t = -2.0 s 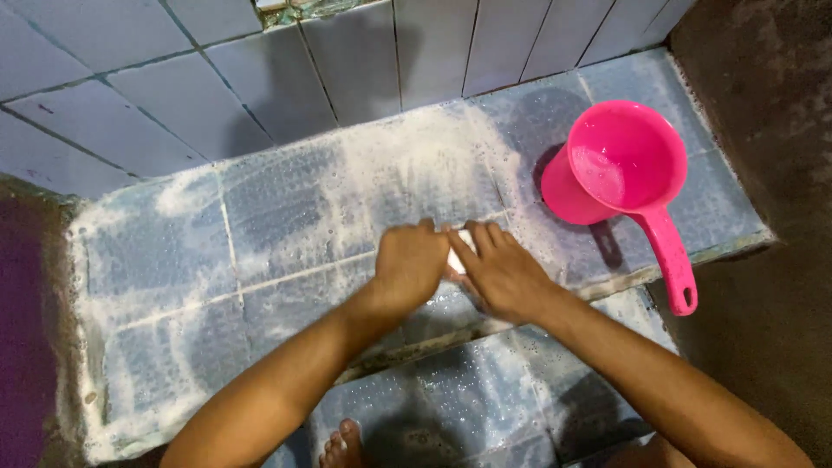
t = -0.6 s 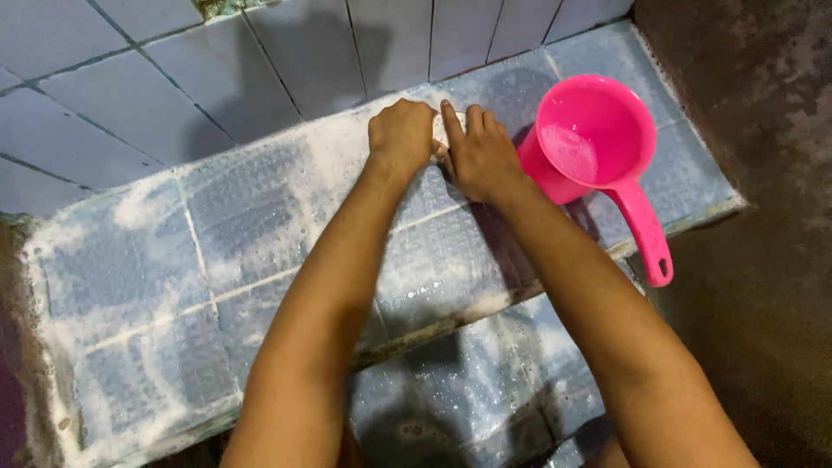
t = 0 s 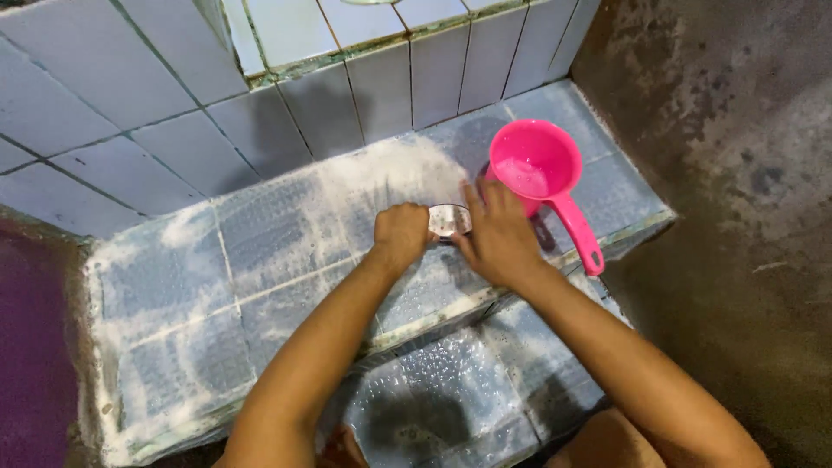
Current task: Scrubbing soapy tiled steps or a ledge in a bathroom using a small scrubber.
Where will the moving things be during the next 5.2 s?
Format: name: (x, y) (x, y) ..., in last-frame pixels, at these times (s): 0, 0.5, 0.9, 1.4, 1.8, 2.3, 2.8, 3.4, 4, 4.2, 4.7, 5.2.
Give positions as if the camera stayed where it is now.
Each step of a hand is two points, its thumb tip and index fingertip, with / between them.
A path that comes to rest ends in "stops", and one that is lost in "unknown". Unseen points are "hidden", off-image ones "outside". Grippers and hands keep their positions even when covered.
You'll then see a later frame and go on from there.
white and purple scrub brush: (442, 220) (453, 215) (453, 214) (450, 213) (448, 213) (448, 213) (450, 215) (510, 202) (451, 130) (447, 138) (499, 208) (481, 126)
pink plastic water dipper: (533, 169) (535, 171) (585, 137) (589, 114) (461, 127) (284, 199) (257, 207) stops
left hand: (430, 235)/(420, 223) (445, 230)/(430, 215) (445, 230)/(431, 215) (442, 229)/(429, 213) (370, 156)/(371, 178) (229, 134)/(254, 168) (374, 160)/(368, 175) (468, 231)/(459, 226) (448, 143)/(440, 123) (442, 150)/(437, 132) (494, 223)/(483, 208) (471, 138)/(469, 126)
right hand: (454, 238)/(465, 185) (559, 223)/(561, 233) (580, 189)/(596, 197) (587, 144)/(590, 161) (505, 160)/(502, 178) (295, 258)/(296, 261) (441, 237)/(438, 190) (494, 221)/(499, 178) (448, 154)/(452, 120) (448, 159)/(450, 127) (497, 229)/(496, 201) (479, 147)/(487, 115)

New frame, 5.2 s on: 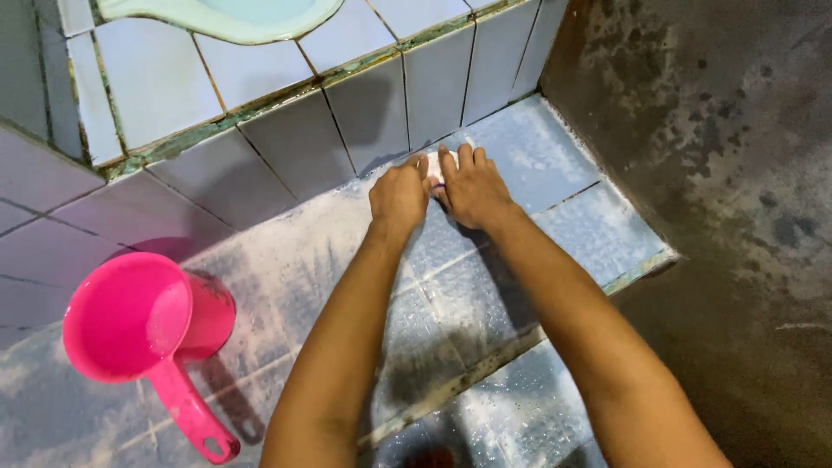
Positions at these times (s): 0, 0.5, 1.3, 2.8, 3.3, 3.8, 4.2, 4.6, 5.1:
white and purple scrub brush: (435, 170) (422, 281) (433, 299) (425, 216) (442, 185) (480, 247) (480, 223) (460, 168) (488, 266)
left hand: (426, 182)/(423, 165) (412, 299)/(402, 279) (426, 313)/(407, 291) (417, 229)/(414, 203) (434, 200)/(424, 189) (451, 260)/(455, 240) (469, 235)/(456, 228) (448, 179)/(438, 168) (466, 272)/(460, 262)
right hand: (437, 191)/(443, 151) (426, 301)/(422, 264) (436, 323)/(431, 282) (425, 242)/(427, 199) (440, 208)/(449, 179) (478, 267)/(483, 229) (478, 243)/(483, 210) (454, 192)/(464, 154) (486, 289)/(485, 255)

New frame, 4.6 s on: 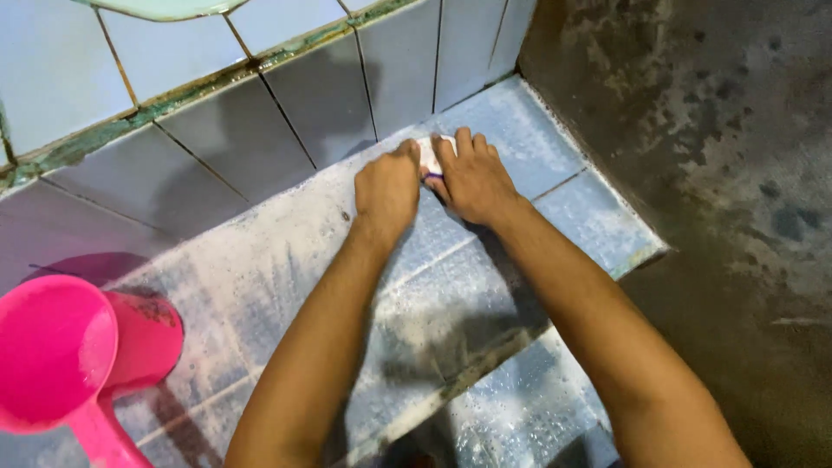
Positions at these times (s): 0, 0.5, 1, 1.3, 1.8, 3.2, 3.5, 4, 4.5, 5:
white and purple scrub brush: (433, 157) (467, 266) (395, 174) (440, 298) (383, 150) (449, 291) (460, 290) (461, 281) (460, 224) (436, 177)
left hand: (421, 169)/(410, 157) (444, 275)/(437, 264) (379, 187)/(369, 173) (438, 322)/(415, 299) (381, 161)/(368, 147) (427, 298)/(422, 291) (447, 304)/(433, 295) (448, 297)/(434, 283) (450, 241)/(436, 222) (423, 189)/(410, 177)
right hand: (429, 184)/(437, 141) (467, 290)/(465, 252) (394, 201)/(396, 155) (437, 324)/(436, 280) (378, 171)/(386, 131) (450, 311)/(451, 272) (462, 312)/(466, 275) (457, 306)/(465, 262) (457, 248)/(464, 208) (429, 200)/(440, 159)

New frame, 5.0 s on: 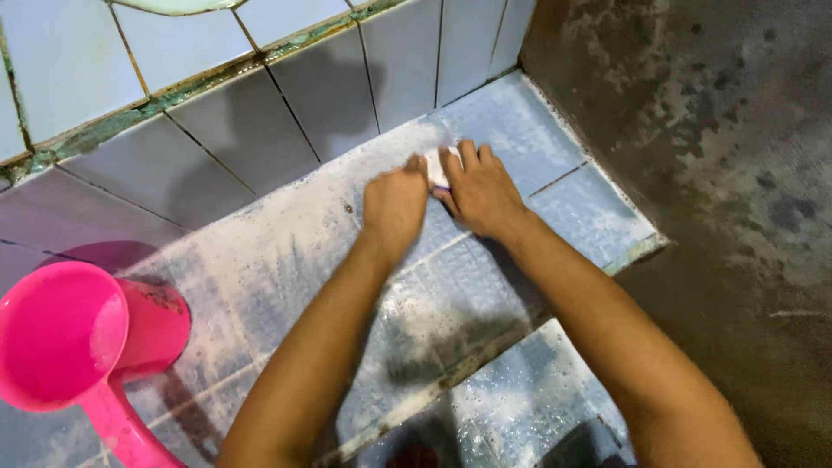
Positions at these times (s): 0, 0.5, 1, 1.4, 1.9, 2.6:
white and purple scrub brush: (439, 170) (446, 215) (429, 204) (441, 227) (412, 192) (463, 134)
left hand: (427, 182)/(414, 171) (433, 231)/(426, 222) (410, 224)/(404, 199) (426, 236)/(417, 219) (406, 221)/(393, 188) (456, 157)/(457, 122)
right hand: (433, 192)/(444, 152) (445, 237)/(451, 204) (425, 226)/(434, 187) (443, 249)/(446, 213) (410, 217)/(414, 174) (456, 152)/(468, 120)

